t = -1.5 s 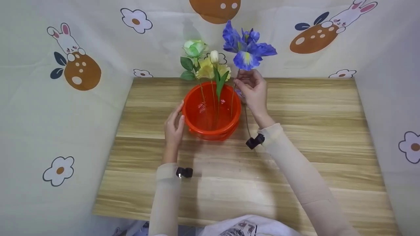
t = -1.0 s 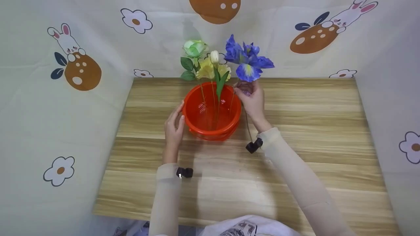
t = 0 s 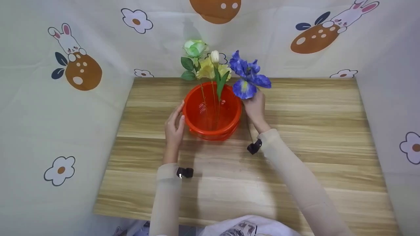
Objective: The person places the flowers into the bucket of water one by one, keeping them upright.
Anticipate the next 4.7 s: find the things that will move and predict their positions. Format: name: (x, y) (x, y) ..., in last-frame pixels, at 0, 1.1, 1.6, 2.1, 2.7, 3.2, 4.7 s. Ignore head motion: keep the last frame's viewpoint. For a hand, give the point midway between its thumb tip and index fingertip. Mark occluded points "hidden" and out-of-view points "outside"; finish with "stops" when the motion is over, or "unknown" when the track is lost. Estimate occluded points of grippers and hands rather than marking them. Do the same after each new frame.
blue iris flower: (247, 77) (239, 78) (239, 81) stops
right hand: (239, 93) (232, 94) (235, 96) (239, 98) (243, 103) (247, 111) (246, 133)

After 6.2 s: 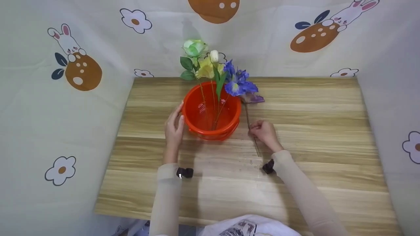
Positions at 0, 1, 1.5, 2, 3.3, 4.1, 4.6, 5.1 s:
light purple iris flower: (251, 98) (266, 82) (276, 73) (282, 64) (252, 47) (247, 52) (246, 70) (250, 83)
right hand: (249, 131) (254, 123) (261, 117) (265, 110) (236, 92) (229, 95) (230, 95) (237, 97)

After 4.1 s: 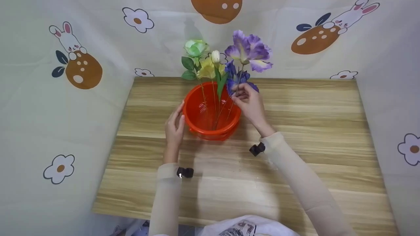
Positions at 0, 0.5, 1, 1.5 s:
light purple iris flower: (248, 53) (247, 71) (251, 83) (252, 87)
right hand: (230, 96) (231, 96) (238, 97) (238, 102)

